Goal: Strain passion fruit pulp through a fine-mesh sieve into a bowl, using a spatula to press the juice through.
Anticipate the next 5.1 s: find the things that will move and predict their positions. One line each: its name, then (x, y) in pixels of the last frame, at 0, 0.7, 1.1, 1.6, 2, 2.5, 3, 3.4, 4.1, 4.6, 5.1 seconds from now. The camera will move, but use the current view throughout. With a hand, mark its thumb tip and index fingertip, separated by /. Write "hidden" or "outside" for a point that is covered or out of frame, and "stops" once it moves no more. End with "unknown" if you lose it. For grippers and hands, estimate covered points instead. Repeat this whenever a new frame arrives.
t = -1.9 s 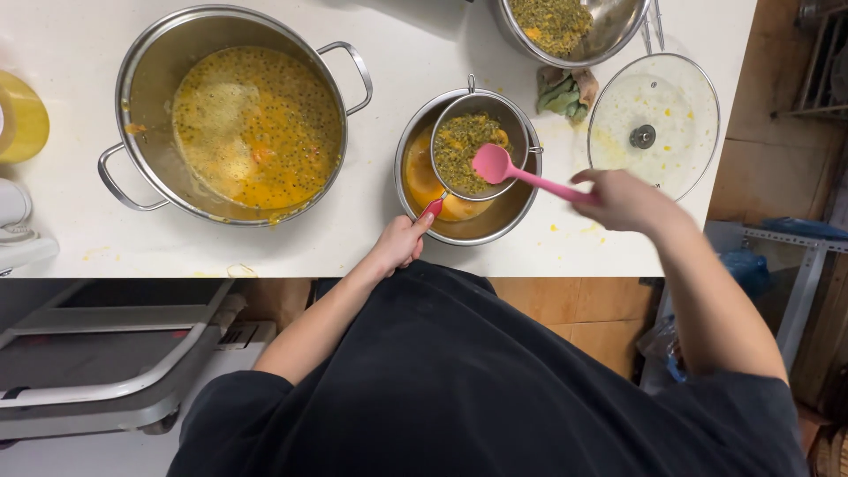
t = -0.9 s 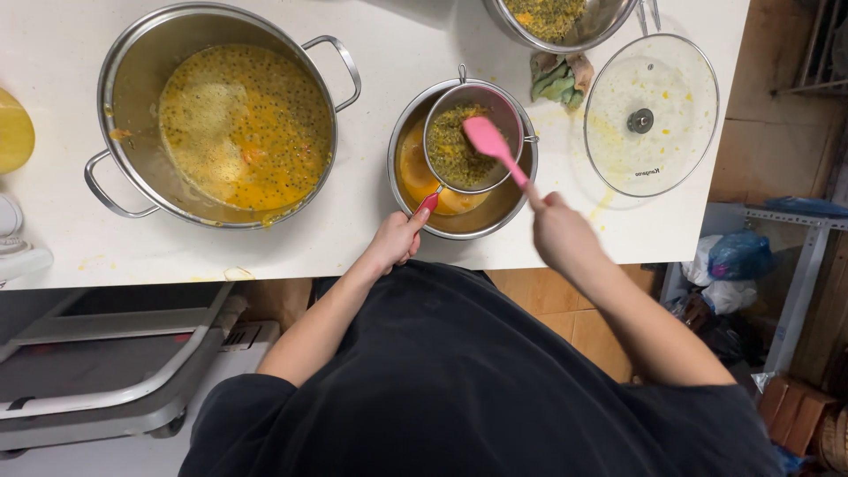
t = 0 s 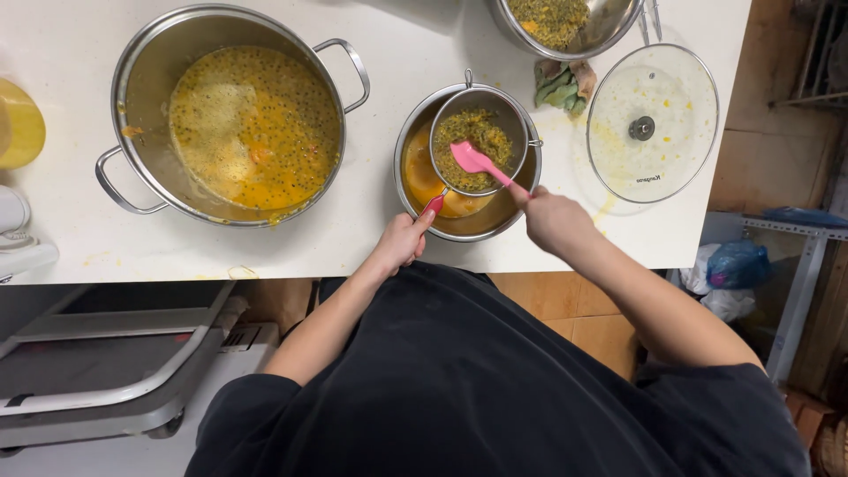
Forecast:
mesh sieve with red handle: (477, 146) (472, 143) (475, 146) (474, 128) (479, 134) (478, 132) (480, 136) (475, 136) (464, 100) (462, 106) (469, 107)
pink silicone spatula: (494, 172) (503, 176) (511, 174) (548, 164) (522, 174) (497, 171) (498, 178) (499, 175) (498, 120) (500, 120) (515, 111)
left hand: (431, 208)/(416, 249) (428, 206)/(412, 247) (429, 211)/(424, 238) (430, 208)/(418, 238) (433, 215)/(419, 245) (436, 216)/(423, 246) (442, 215)/(435, 249) (438, 217)/(432, 249) (423, 182)/(418, 220) (423, 183)/(417, 219) (427, 194)/(422, 227)
right hand: (538, 213)/(513, 181) (543, 222)/(522, 189) (559, 226)/(534, 188) (571, 244)/(574, 209) (556, 233)/(547, 195) (545, 222)/(526, 191) (541, 217)/(519, 186) (549, 207)/(518, 179) (564, 147)/(536, 124) (553, 133)/(528, 120) (567, 123)/(543, 115)

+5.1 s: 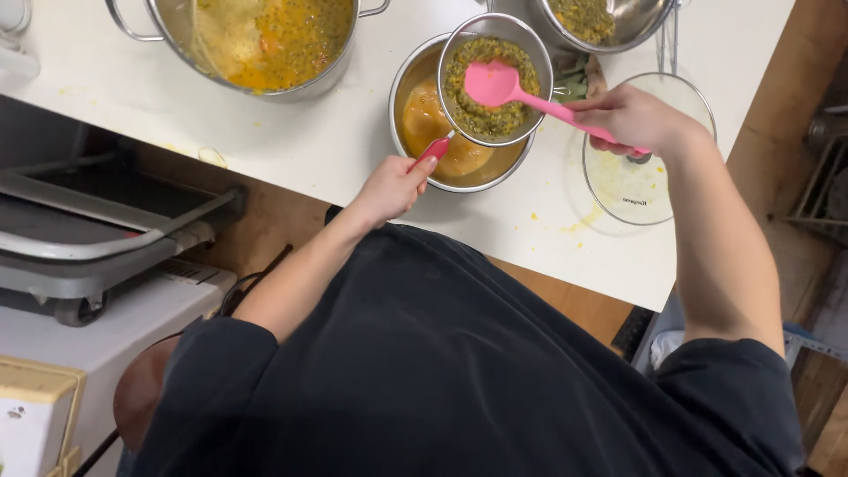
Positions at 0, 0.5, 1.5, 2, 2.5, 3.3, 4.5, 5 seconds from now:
mesh sieve with red handle: (493, 83) (482, 92) (470, 90) (469, 75) (474, 78) (454, 58) outside outside
pink silicone spatula: (537, 102) (560, 75) (494, 122) (533, 94) (546, 61) (474, 98) outside (749, 22)
left hand: (432, 159)/(419, 191) (423, 164)/(410, 196) (409, 167)/(389, 191) (403, 151)/(381, 178) (403, 152)/(378, 183) (387, 139)/(363, 168) outside outside
right hand: (583, 122)/(563, 115) (615, 126)/(603, 97) (553, 148)/(526, 130) (587, 143)/(575, 121) (586, 120)/(578, 93) (522, 159)/(505, 116) (754, 70)/(772, 42) (741, 102)/(752, 77)

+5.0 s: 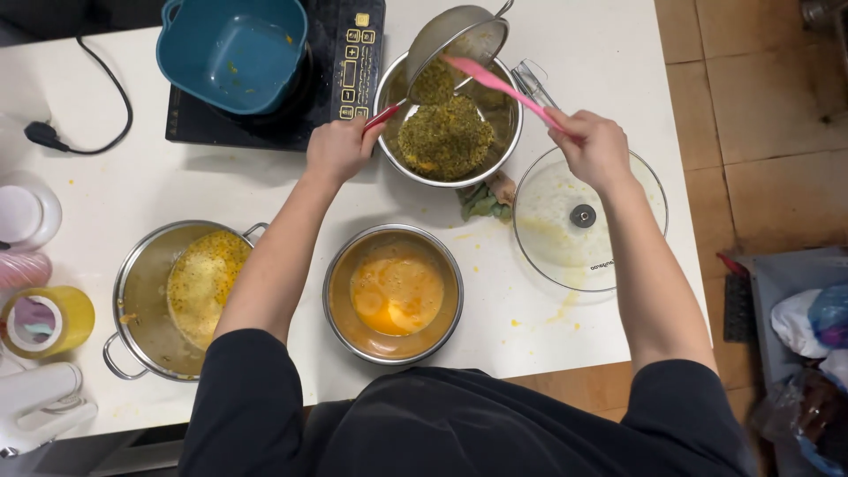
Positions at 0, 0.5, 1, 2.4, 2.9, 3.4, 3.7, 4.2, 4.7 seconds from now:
mesh sieve with red handle: (450, 56) (455, 76) (448, 67) (426, 70) (448, 83) (450, 70) (443, 65) (458, 83) (465, 68)
pink silicone spatula: (507, 90) (489, 115) (471, 126) (492, 121) (479, 150) (472, 125) (489, 122) (488, 121) (478, 134)
left hand: (382, 127)/(363, 137) (377, 132)/(359, 139) (372, 130)/(352, 139) (364, 133)/(347, 142) (378, 136)/(357, 143) (381, 134)/(359, 143) (376, 130)/(355, 141) (381, 136)/(358, 142) (387, 129)/(365, 137)
right hand: (552, 136)/(544, 117) (540, 135)/(530, 118) (528, 143)/(515, 134) (529, 167)/(516, 143) (516, 182)/(507, 168) (510, 174)/(503, 154) (516, 174)/(516, 154) (516, 165)/(511, 146) (517, 180)/(513, 160)

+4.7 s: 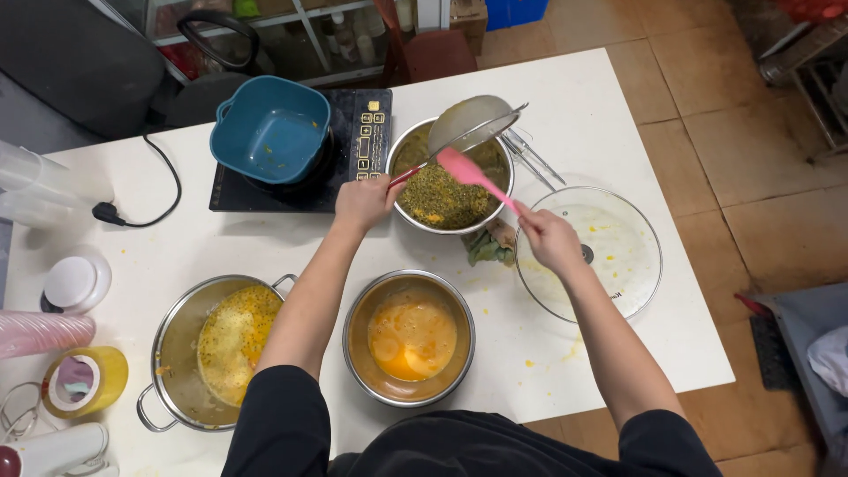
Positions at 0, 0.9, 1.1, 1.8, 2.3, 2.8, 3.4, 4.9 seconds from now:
mesh sieve with red handle: (468, 129) (412, 242) (378, 334) (375, 345) (331, 368) stops
pink silicone spatula: (485, 183) (555, 225) (542, 254) (484, 225) (460, 198) (460, 198) (460, 198) hidden
large steel stockpot with two handles: (219, 351) (219, 351) (219, 351) (219, 351) (219, 351) (226, 360) (243, 332) (336, 269)
left hand: (403, 184)/(385, 192) (381, 309)/(380, 335) (378, 396)/(383, 425) (409, 389)/(402, 409) (221, 451)/(217, 451) (142, 406)/(163, 413) (136, 369)/(154, 386) (229, 270)/(244, 295)
right hand: (524, 220)/(519, 203) (567, 289)/(561, 268) (566, 315)/(554, 294) (504, 273)/(503, 268) (478, 196)/(488, 183) (280, 275)/(293, 292) (343, 242)/(365, 259) (447, 230)/(467, 251)

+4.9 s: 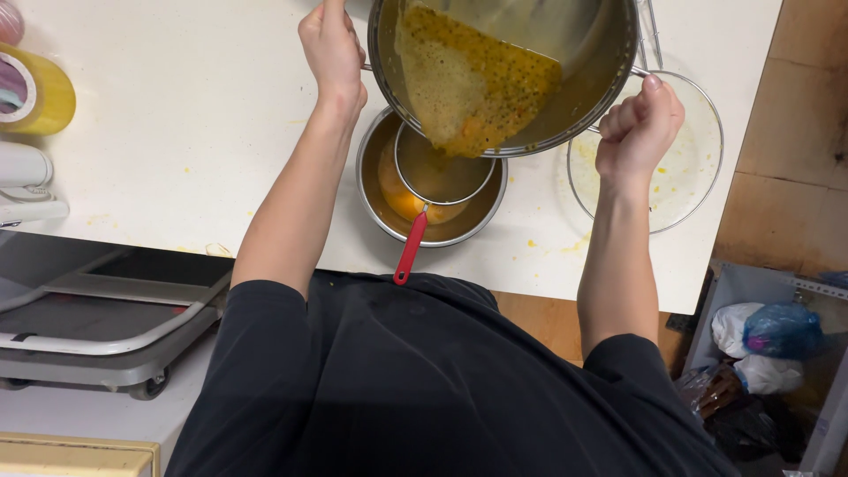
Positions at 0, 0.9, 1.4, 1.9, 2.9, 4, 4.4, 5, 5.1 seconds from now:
left hand: outside/(335, 37) outside/(336, 38) outside/(338, 43) outside/(337, 46) (325, 15)/(330, 69) (321, 49)/(332, 99) (324, 60)/(333, 107) (330, 70)/(331, 115) (331, 71)/(333, 117)
right hand: (657, 79)/(652, 116) (635, 102)/(632, 135) (634, 105)/(629, 136) (633, 109)/(628, 141) (628, 127)/(616, 157) (642, 136)/(607, 163) stops

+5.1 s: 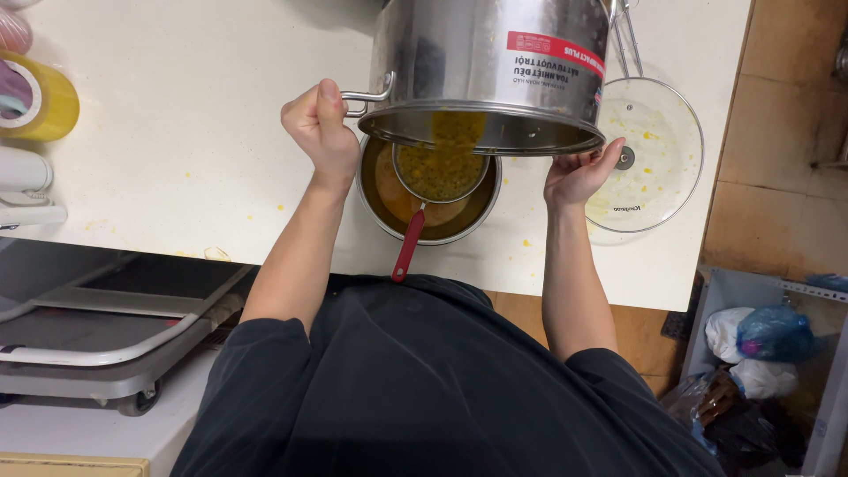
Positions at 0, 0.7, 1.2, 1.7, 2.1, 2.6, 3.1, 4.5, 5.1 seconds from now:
pink silicone spatula: hidden hidden hidden hidden hidden hidden hidden (576, 82) (622, 71)
large steel stockpot with two handles: (486, 73) (481, 86) (498, 99) (493, 76) (482, 107) (474, 80) (472, 68) (475, 77) (481, 74)
left hand: (325, 81)/(327, 125) (343, 130)/(328, 164) (360, 149)/(331, 171) (344, 137)/(319, 163) (352, 153)/(329, 174) (334, 141)/(324, 167) (332, 91)/(324, 144) (364, 50)/(351, 122) (364, 38)/(343, 105)
right hand: (626, 141)/(595, 168) (607, 134)/(577, 102) (583, 118)/(564, 90) (594, 127)/(568, 90) (605, 130)/(572, 83) (595, 120)/(576, 96) (616, 63)/(596, 77) (603, 144)/(601, 133) (634, 131)/(639, 116)

